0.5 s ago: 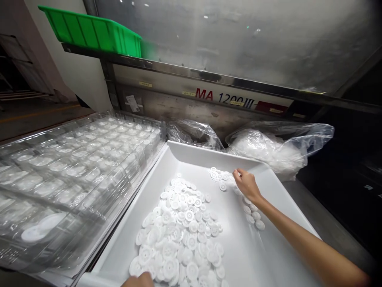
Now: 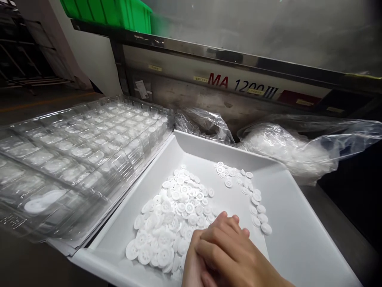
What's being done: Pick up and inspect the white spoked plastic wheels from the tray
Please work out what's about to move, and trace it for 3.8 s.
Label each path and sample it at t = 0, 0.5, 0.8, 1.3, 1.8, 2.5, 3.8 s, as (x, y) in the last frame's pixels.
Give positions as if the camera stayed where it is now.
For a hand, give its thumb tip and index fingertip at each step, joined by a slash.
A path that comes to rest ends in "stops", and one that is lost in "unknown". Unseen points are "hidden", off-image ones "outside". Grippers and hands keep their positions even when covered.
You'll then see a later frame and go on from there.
handful of white spoked plastic wheels: (242, 195) (224, 251) (227, 252) (216, 246) (216, 249) (223, 252) (218, 247)
right hand: (208, 262)/(194, 262) (231, 252)/(219, 227) (241, 238)/(229, 236) (246, 251)/(225, 239) (233, 253)/(222, 224) (229, 237)/(217, 219) (222, 243)/(223, 234)

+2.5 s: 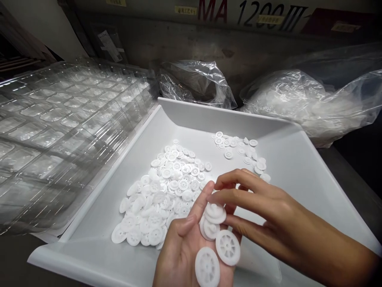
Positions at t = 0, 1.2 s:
handful of white spoked plastic wheels: (215, 238) (210, 230)
left hand: (193, 206)/(215, 182) (191, 207)/(205, 186)
right hand: (222, 221)/(207, 201) (214, 227)/(216, 216)

